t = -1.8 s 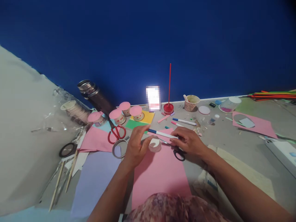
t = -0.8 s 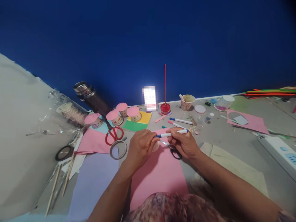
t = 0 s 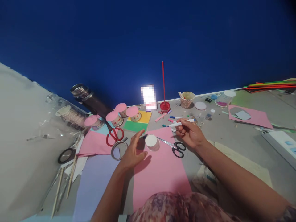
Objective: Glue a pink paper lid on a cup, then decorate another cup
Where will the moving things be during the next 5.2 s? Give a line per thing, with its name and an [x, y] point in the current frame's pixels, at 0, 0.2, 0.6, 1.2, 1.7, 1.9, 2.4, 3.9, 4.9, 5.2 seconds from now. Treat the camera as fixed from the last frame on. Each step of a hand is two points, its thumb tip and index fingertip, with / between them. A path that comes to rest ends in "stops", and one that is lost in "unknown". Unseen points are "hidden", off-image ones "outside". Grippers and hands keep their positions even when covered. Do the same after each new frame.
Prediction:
white paper cup: [152, 142] [152, 144] [146, 142] [142, 144] [142, 145] [142, 145] [143, 145] [142, 148] [145, 147] [145, 147]
white marker with blue tip: [181, 123] [183, 122] [181, 127] [176, 137] [176, 138] [175, 138] [177, 137] [174, 143] [174, 141] [175, 140]
left hand: [144, 150]/[144, 129] [153, 150]/[150, 131] [145, 135]/[152, 132] [147, 133]/[156, 133] [147, 134]/[156, 134] [147, 135]/[156, 134] [148, 135]/[156, 133] stops
right hand: [181, 120]/[179, 121] [181, 120]/[180, 121] [178, 124]/[179, 127] [169, 138]/[170, 139] [169, 139]/[170, 139] [169, 139]/[169, 139] [171, 137]/[171, 139] [167, 143]/[167, 146] [168, 142]/[168, 142] [169, 141]/[169, 141]

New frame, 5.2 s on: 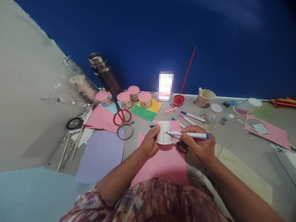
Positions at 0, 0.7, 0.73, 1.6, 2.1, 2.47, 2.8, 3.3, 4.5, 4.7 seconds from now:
right hand: [181, 134]/[180, 134] [182, 134]/[182, 134] [182, 134]/[181, 134] [183, 133]/[181, 134] [183, 134]/[182, 136] [183, 134]/[181, 136] [183, 134]/[182, 136] [184, 134]/[183, 137] [182, 138]/[181, 140] [183, 137]/[182, 140]

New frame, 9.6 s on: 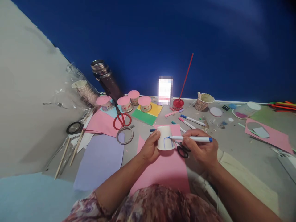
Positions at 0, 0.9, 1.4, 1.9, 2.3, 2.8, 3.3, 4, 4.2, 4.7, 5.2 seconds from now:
white marker with blue tip: [191, 139] [191, 139] [191, 139] [191, 139] [192, 138] [190, 140] [190, 139] [189, 142] [188, 143] stops
right hand: [183, 137]/[181, 140] [183, 138]/[182, 140] [184, 137]/[183, 140] [184, 137]/[183, 140] [185, 136]/[184, 140] [183, 138]/[181, 141] [183, 138]/[182, 141] [181, 141]/[181, 144] [180, 142]/[180, 145] [180, 142]/[180, 146] [179, 144]/[180, 149]

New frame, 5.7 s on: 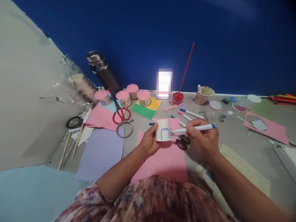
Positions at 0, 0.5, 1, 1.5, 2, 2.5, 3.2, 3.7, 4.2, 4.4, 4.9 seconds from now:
white paper cup: [163, 130] [164, 132] [163, 132] [163, 132] [163, 132] [162, 131] [159, 138] stops
white marker with blue tip: [193, 129] [190, 130] [188, 132] [189, 130] [189, 131] [196, 119] [207, 111] [195, 115] [177, 120] stops
blue marker cap: [152, 124] [152, 124] [152, 124] [152, 124] [152, 124] [152, 124] [152, 123] [153, 122] [155, 119] [157, 121] [154, 119]
left hand: [158, 122]/[166, 123] [158, 122]/[169, 125] [158, 122]/[170, 125] [158, 122]/[169, 125] [158, 122]/[169, 125] [158, 123]/[165, 123] [154, 138]/[157, 123] [152, 124]/[153, 123] [156, 121]/[158, 119] [158, 123]/[161, 121] [157, 122]/[156, 119]
right hand: [186, 126]/[186, 132] [183, 127]/[184, 131] [182, 130]/[182, 135] [183, 128]/[183, 132] [182, 129]/[183, 133] [195, 115]/[195, 119] [214, 104]/[207, 110] [196, 111]/[195, 114] [180, 116]/[177, 119] [178, 118]/[175, 120] [179, 119]/[176, 120]

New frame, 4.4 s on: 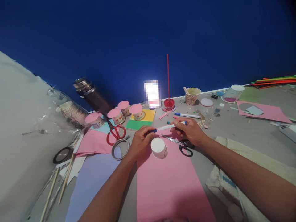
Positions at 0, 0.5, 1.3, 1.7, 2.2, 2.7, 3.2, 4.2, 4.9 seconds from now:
white paper cup: [159, 148] [159, 148] [159, 148] [159, 148] [159, 148] [159, 148] [159, 148] [161, 148] [158, 141]
white marker with blue tip: [172, 126] [173, 126] [169, 131] [167, 124] [168, 136] stops
blue marker cap: [154, 131] [150, 130] [154, 132] [151, 122] [157, 127] [157, 127] [157, 127] [157, 127] hidden
white marker with pink tip: [183, 119] [183, 119] [183, 119] [183, 119] [185, 120] [166, 131] [172, 130] [181, 119] [183, 140]
pink marker cap: [175, 117] [175, 117] [175, 117] [175, 117] [176, 117] [155, 131] [152, 132] hidden hidden
left hand: [155, 132]/[157, 130] [153, 131]/[151, 129] [157, 132]/[154, 130] [148, 123]/[146, 120] [150, 126]/[151, 130] [153, 131]/[155, 127] [151, 131]/[152, 134] [162, 152]/[162, 137] [149, 137]/[159, 129]
right hand: [172, 121]/[172, 125] [174, 123]/[172, 125] [168, 131]/[166, 131] [170, 125]/[167, 126] [191, 122]/[190, 122] [173, 130]/[173, 132] [175, 124]/[174, 124] [184, 121]/[182, 118] [179, 139]/[178, 140]

